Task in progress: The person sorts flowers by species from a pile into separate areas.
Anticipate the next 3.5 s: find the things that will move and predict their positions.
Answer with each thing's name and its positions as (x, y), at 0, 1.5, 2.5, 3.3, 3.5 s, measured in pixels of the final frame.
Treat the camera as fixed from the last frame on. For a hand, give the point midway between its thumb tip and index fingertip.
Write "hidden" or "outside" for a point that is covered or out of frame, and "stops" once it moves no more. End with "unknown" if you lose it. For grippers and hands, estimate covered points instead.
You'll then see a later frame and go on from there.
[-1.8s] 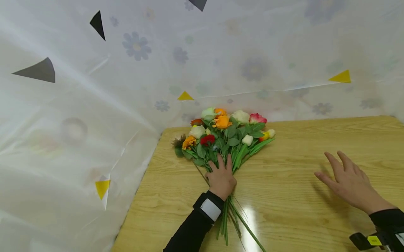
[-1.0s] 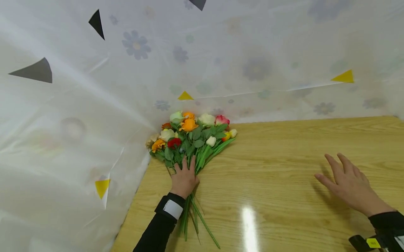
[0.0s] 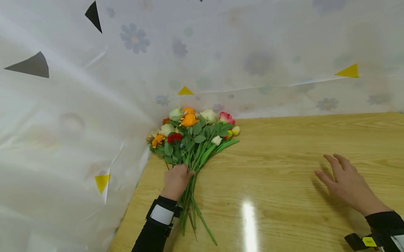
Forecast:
cream rose: (205, 127) (290, 139) hidden outside outside
left hand: (192, 175) (294, 182) (203, 167) (199, 167) (206, 158)
right hand: (323, 163) (291, 171) unknown

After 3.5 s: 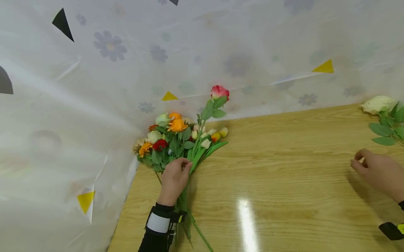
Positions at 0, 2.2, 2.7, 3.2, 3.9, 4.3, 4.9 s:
pink rose: (201, 130) (364, 116) stops
orange rose: (178, 137) (178, 137) (180, 139) (179, 143) (211, 140) (232, 145) (250, 149)
pale green rose: (164, 128) (164, 128) (164, 128) (164, 128) (189, 130) (212, 132) (227, 144)
left hand: (195, 164) (194, 175) (189, 174) (189, 166) (215, 156) (241, 164) (245, 160)

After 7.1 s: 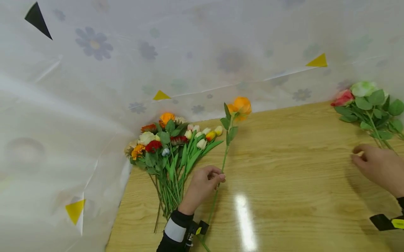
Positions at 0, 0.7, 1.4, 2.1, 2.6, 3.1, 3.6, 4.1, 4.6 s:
orange rose: (226, 153) (252, 146) hidden hidden (358, 136) stops
pale pink tulip: hidden hidden hidden (188, 147) (231, 142) (263, 147) (279, 148) (283, 152) (284, 152)
left hand: (227, 175) (257, 170) (188, 176) (185, 172) (233, 169) (269, 176) (242, 171) (191, 167) (191, 176)

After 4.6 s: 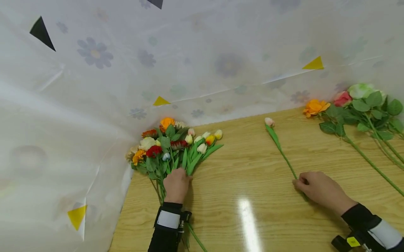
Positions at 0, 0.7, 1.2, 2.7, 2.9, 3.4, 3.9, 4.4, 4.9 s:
white tulip: (191, 163) (230, 161) (261, 168) (294, 156) stops
red and yellow tulip: (203, 150) (203, 150) (203, 150) (224, 155) (246, 161) (282, 154) (306, 151) stops
left hand: (191, 180) (232, 160) (257, 168) (229, 171) (253, 176) (244, 177) (201, 173) (194, 176) (192, 178)
right hand: (301, 186) (276, 183) (271, 192) (281, 181) (265, 193) (288, 182) (310, 175) (310, 179) (312, 178)

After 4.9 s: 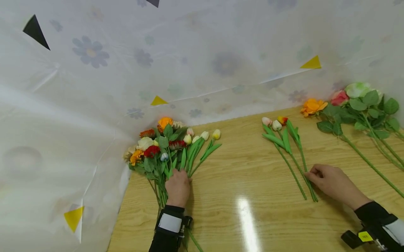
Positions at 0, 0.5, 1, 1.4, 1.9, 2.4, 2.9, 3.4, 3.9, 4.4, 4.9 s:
white tulip: (189, 156) (199, 161) (247, 167) (266, 160) (302, 151) (303, 154) (310, 155) stops
pink-tinged white tulip: (186, 146) (186, 146) (186, 146) (186, 146) (186, 146) (191, 160) (198, 154) (227, 151) (248, 150) (291, 149) (292, 152)
left hand: (190, 178) (203, 170) (253, 177) (255, 182) (204, 171) (194, 184) (202, 176) (232, 177) (259, 180) (209, 172) (196, 184)
right hand: (310, 177) (302, 174) (263, 196) (277, 188) (307, 172) (311, 178) (310, 178) (283, 181) (263, 197) (304, 183) (312, 185)

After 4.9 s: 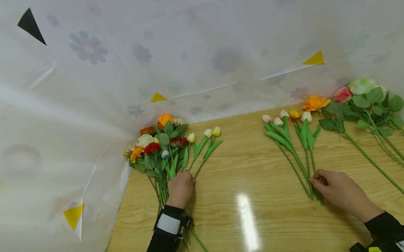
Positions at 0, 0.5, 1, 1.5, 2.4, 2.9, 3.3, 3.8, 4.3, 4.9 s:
pale yellow tulip: (205, 158) (204, 159) (231, 151) (259, 152) (293, 147) stops
white tulip: (195, 158) (195, 158) (195, 158) (195, 158) (195, 158) (195, 158) (197, 160) (205, 160) (236, 155) (260, 153)
left hand: (196, 182) (199, 180) (235, 176) (266, 184) (194, 177) (190, 174) (190, 179) (204, 173) (244, 176) (252, 173)
right hand: (313, 184) (313, 180) (281, 185) (269, 201) (309, 183) (310, 183) (307, 183) (304, 185) (273, 197) (276, 201)

